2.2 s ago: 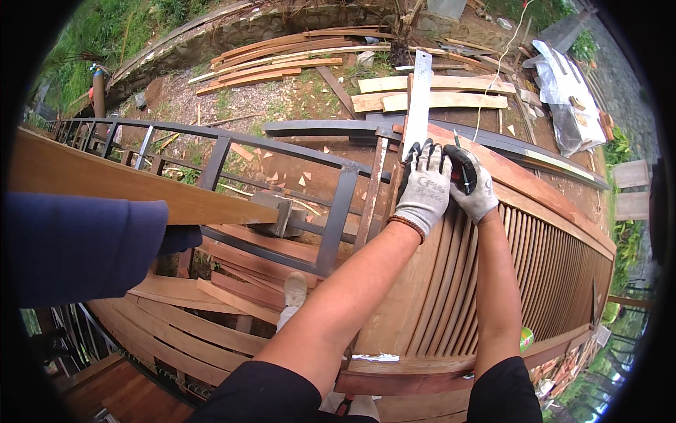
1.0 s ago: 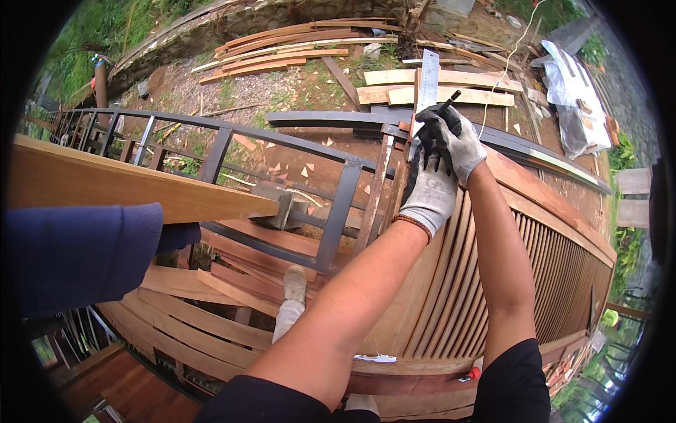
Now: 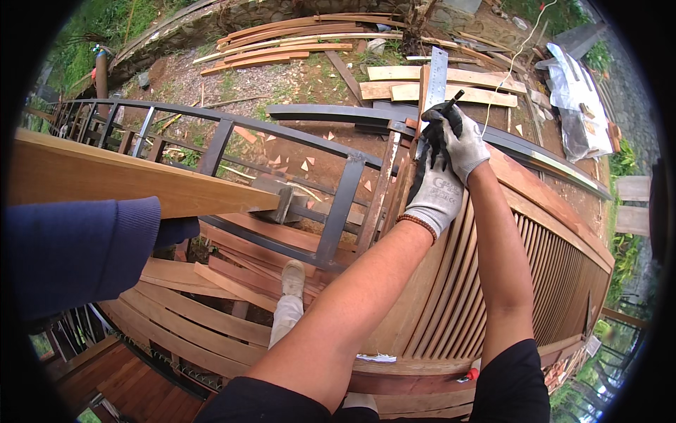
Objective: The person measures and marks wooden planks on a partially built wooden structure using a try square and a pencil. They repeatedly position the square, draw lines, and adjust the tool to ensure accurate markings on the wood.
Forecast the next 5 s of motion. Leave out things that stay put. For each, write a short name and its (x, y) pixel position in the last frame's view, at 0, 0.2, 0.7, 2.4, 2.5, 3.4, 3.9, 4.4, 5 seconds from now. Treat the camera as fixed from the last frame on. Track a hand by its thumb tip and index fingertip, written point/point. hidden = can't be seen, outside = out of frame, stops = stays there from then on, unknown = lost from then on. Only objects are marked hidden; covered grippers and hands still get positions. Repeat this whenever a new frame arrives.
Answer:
try square with orange handle: (434, 95) (435, 95) (436, 96) (431, 116) (432, 115) (455, 143) stops
dark pencil: (451, 103) (455, 101) (456, 105) (474, 141) (473, 142) (458, 193) (458, 194) (461, 189) (455, 198)
left hand: (457, 185)/(456, 158) (457, 183)/(457, 156) (457, 183)/(456, 157) (457, 185)/(461, 157) (458, 186)/(463, 159) (416, 193)/(413, 162) (417, 203)/(428, 171) stops
right hand: (441, 119)/(434, 110) (441, 117)/(435, 107) (441, 112)/(437, 102) (468, 161)/(465, 147) (469, 163)/(466, 148) (431, 198)/(450, 181) (436, 199)/(452, 181) (436, 195)/(451, 176) (441, 196)/(452, 180)

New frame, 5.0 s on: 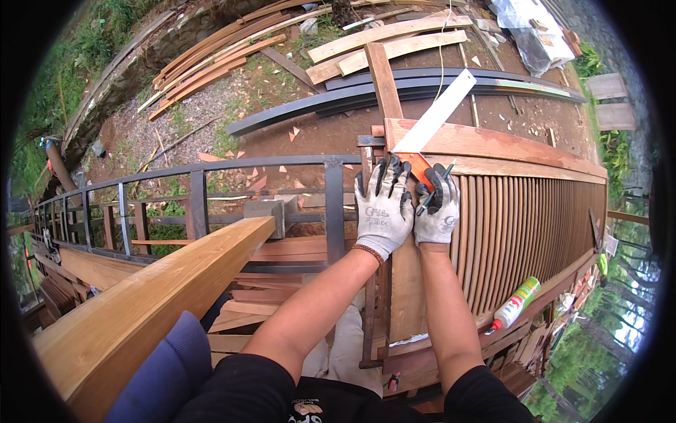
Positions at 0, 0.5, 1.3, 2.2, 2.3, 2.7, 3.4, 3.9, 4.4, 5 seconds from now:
try square with orange handle: (423, 131) (422, 131) (423, 130) (421, 130) (420, 130) (419, 137) (412, 140) (419, 132) (421, 128) (503, 280)
dark pencil: (437, 186) (437, 186) (440, 188) (453, 199) (461, 174) (427, 117) (418, 106) (439, 87) (434, 153) (502, 310)
left hand: (405, 200)/(403, 165) (405, 201)/(402, 168) (405, 202)/(404, 173) (407, 199)/(402, 169) (406, 201)/(403, 170) (408, 201)/(405, 170) (408, 202)/(406, 172) (408, 201)/(407, 171) (399, 197)/(401, 171) (395, 180)/(393, 159)
right hand: (423, 187)/(430, 171) (422, 188)/(429, 173) (420, 188)/(437, 170) (457, 189)/(464, 170) (462, 177)/(465, 157) (415, 128)/(405, 126) (411, 121)/(405, 119) (433, 99)/(428, 96) (416, 188)/(425, 155) (467, 331)/(489, 316)

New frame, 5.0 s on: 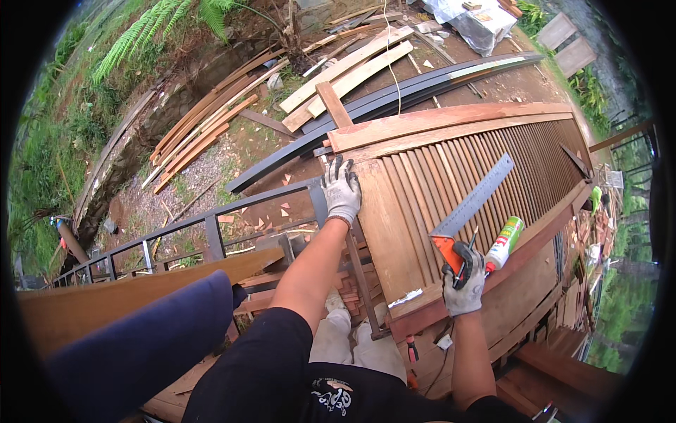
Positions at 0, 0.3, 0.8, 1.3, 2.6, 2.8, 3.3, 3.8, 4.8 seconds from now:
try square with orange handle: (459, 215) (510, 282) (513, 333) (472, 350) (471, 356) (525, 360) (399, 318) (351, 201) (342, 136)
dark pencil: (472, 241) (516, 307) hidden hidden hidden hidden hidden hidden (394, 169)
left hand: (354, 176)/(348, 162) (334, 220)/(331, 209) outside/(485, 420) unknown
right hand: (450, 271)/(459, 248) (489, 331)/(503, 314) (493, 358)/(505, 348) (463, 361)/(471, 353) (471, 362)/(477, 356) (515, 372)/(528, 357) (433, 361)/(428, 342) (385, 252)/(389, 240) (375, 177)/(385, 164)

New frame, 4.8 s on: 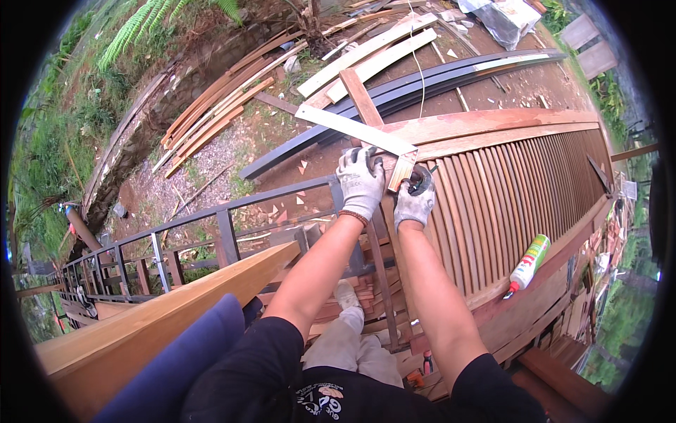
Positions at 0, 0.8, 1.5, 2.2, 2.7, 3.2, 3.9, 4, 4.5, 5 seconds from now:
dark pencil: (427, 174) (417, 164) (413, 155) (429, 159) stops
left hand: (378, 163)/(369, 152) (351, 113)/(351, 119) (380, 184)/(371, 158) (397, 177)/(382, 154) (400, 176)/(385, 154) (403, 176)/(386, 154) (402, 174)/(387, 157) (402, 175)/(387, 158) (401, 176)/(380, 164) (400, 175)/(380, 164)
right hand: (406, 181)/(417, 168) (379, 181)/(406, 158) (390, 182)/(398, 157) (399, 179)/(416, 155) stops

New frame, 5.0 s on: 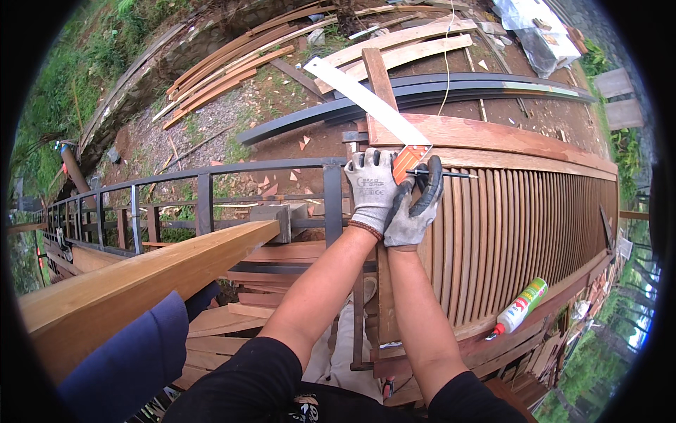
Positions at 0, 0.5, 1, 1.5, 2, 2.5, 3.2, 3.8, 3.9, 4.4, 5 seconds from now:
try square with orange handle: (384, 112) (383, 111) (375, 104) (374, 103) (381, 108) (386, 113) (461, 304) outside outside outside outside
dark pencil: (447, 174) (443, 162) (380, 126) (382, 127) (401, 138) (434, 154) (403, 404) hidden hidden hidden hidden
left hand: (406, 177)/(386, 159) (411, 173)/(391, 159) (401, 169)/(392, 154) (403, 170)/(392, 153) (410, 173)/(394, 156) (412, 174)/(391, 155) (414, 346)/(422, 324) outside unknown
right hand: (407, 179)/(437, 162) (428, 168)/(438, 150) (394, 146)/(387, 131) (394, 146)/(387, 133) (413, 147)/(410, 141) (445, 177)/(438, 160) (403, 422)/(403, 407) outside outside outside outside

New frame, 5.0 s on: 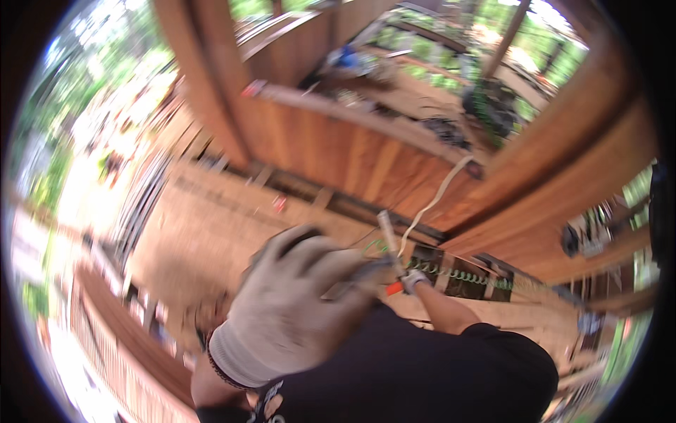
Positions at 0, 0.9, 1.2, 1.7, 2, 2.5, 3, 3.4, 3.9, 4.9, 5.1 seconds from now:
try square with orange handle: (392, 249) (337, 99) (388, 104) (386, 115) (386, 112) stops
left hand: (355, 300)/(382, 270) (260, 157)/(259, 156) (276, 132)/(279, 129) (299, 105)/(297, 102) stops
right hand: (399, 278)/(403, 279) (334, 113)/(331, 113) (373, 107)/(373, 107) (382, 120)/(383, 125) stops

